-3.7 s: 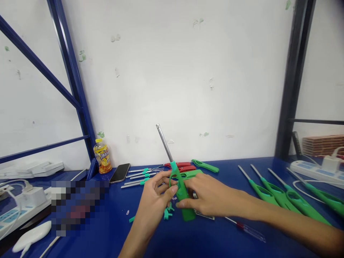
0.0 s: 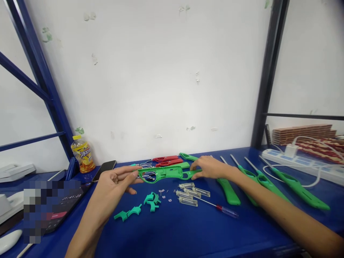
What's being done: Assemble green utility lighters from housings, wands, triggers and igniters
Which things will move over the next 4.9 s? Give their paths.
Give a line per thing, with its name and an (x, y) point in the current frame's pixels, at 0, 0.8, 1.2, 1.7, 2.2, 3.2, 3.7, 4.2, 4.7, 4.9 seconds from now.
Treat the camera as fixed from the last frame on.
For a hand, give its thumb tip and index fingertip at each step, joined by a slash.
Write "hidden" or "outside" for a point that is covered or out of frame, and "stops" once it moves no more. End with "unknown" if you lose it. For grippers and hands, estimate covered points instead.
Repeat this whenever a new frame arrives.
open green housing half: (164, 173) (177, 169) (179, 169) (174, 184) (184, 237) (189, 239) stops
metal wand with teal collar and wires: (120, 181) (120, 181) (133, 176) (132, 175) (142, 234) (150, 239) (150, 237) (151, 236) (149, 240) (148, 239)
left hand: (144, 170)/(142, 168) (141, 171)/(141, 168) (132, 182)/(132, 175) (123, 172)/(124, 172) (138, 242)/(149, 228) (144, 238)/(161, 234) (148, 234)/(158, 239) (146, 234)/(155, 239) (145, 231)/(155, 239) (144, 233)/(157, 239)
right hand: (191, 175)/(190, 169) (178, 175)/(177, 165) (179, 175)/(178, 165) (177, 192)/(176, 181) (191, 246)/(177, 227) (190, 242)/(181, 234) (192, 245)/(182, 234) (193, 243)/(182, 232) stops

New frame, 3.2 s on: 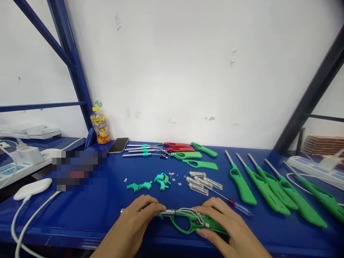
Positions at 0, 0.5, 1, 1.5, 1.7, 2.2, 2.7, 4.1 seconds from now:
left hand: (153, 210)/(169, 211) (157, 208)/(166, 214) (155, 207)/(163, 213) (155, 204)/(164, 213) (153, 206)/(166, 214) (152, 207)/(166, 213) (150, 209)/(169, 214) (148, 183)/(152, 178)
right hand: (197, 225)/(188, 215) (198, 227)/(189, 215) (200, 226)/(189, 214) (200, 224)/(189, 211) (199, 225)/(190, 212) (203, 223)/(208, 223) (201, 225)/(203, 227) (203, 219)/(204, 226)

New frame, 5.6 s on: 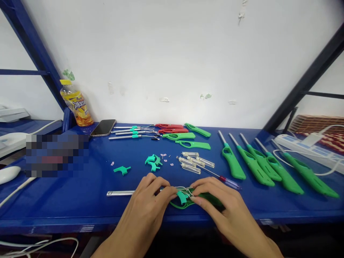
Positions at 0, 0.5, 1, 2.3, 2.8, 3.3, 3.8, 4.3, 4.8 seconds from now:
metal wand with teal collar and wires: (132, 193) (134, 189) (135, 190) (137, 191) (137, 191) (152, 189) (151, 191) (146, 191) (149, 190)
left hand: (169, 191)/(178, 194) (161, 190)/(178, 190) (162, 190)/(180, 189) (176, 202)/(185, 196) (175, 204)/(186, 200) (153, 190)/(159, 184) (146, 188)/(167, 186) (143, 191)/(169, 187) (138, 193)/(171, 195)
right hand: (194, 196)/(191, 199) (195, 195)/(192, 199) (196, 197)/(193, 202) (196, 203)/(191, 206) (195, 209)/(192, 208) (194, 203)/(192, 202) (194, 202)/(192, 201) stops

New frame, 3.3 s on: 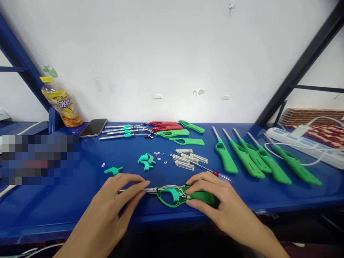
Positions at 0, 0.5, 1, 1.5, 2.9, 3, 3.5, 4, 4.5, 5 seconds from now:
clear plastic fuel tank: hidden hidden hidden hidden (186, 157) (186, 157) (180, 157) (183, 149) stops
left hand: (145, 190)/(152, 184) (138, 189)/(161, 185) (136, 192)/(162, 187) (130, 195)/(164, 194) (138, 158)/(161, 153) (134, 154)/(152, 143) (159, 158)/(165, 159) (158, 161)/(163, 167) (159, 163)/(162, 162) (162, 156)/(165, 160)
right hand: (188, 201)/(186, 199) (188, 199)/(186, 198) (188, 199)/(186, 198) (186, 198)/(184, 197) (184, 154)/(181, 155) (179, 153)/(178, 154) (172, 160)/(175, 157) (175, 151)/(176, 149) (175, 150)/(177, 149) (174, 152)/(175, 152)

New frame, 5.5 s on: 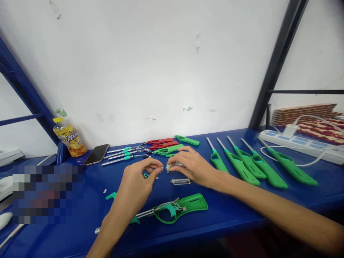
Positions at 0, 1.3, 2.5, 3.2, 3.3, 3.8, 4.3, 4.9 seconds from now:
clear plastic fuel tank: (175, 167) (173, 175) (170, 181) (173, 173) (174, 173) (173, 177) (172, 183) (180, 170)
small white valve lever: (162, 169) (166, 176) (164, 182) (166, 175) (166, 175) (166, 179) (168, 184) (171, 174)
left hand: (160, 167)/(164, 170) (163, 174)/(155, 180) (156, 192)/(150, 186) (163, 181)/(151, 185) (162, 181)/(151, 185) (158, 191)/(150, 185) (158, 195)/(151, 189) (169, 180)/(168, 182)
right hand: (169, 169)/(168, 166) (170, 177)/(174, 176) (172, 174)/(174, 182) (169, 177)/(171, 175) (170, 178)/(172, 177) (170, 182)/(172, 181) (171, 185)/(175, 187) (172, 175)/(173, 174)

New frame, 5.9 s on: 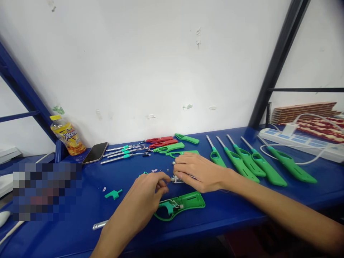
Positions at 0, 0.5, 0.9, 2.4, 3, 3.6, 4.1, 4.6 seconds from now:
open green housing half: (179, 205) (179, 205) (179, 205) (179, 205) (179, 205) (179, 205) (179, 205) (182, 198)
metal wand with teal collar and wires: (103, 224) (103, 224) (103, 224) (103, 224) (103, 224) (103, 224) (103, 224) (129, 211)
clear plastic fuel tank: (177, 178) (174, 182) (174, 182) (172, 180) (173, 176) (175, 179) (187, 175) (188, 181)
small white valve lever: (173, 179) (171, 184) (171, 184) (170, 183) (166, 181) (168, 184) (178, 187) (181, 190)
left hand: (166, 186)/(172, 187) (167, 188)/(171, 199) (168, 186)/(172, 196) (165, 183)/(169, 192) (163, 181)/(165, 191) (161, 181)/(167, 190) (156, 191)/(164, 191) (174, 206)/(175, 197)
right hand: (176, 175)/(181, 181) (172, 180)/(175, 185) (172, 180)/(176, 185) (173, 180)/(173, 184) (171, 180)/(169, 179) (171, 182)/(169, 183) (180, 189)/(180, 188) (181, 195)/(183, 193)

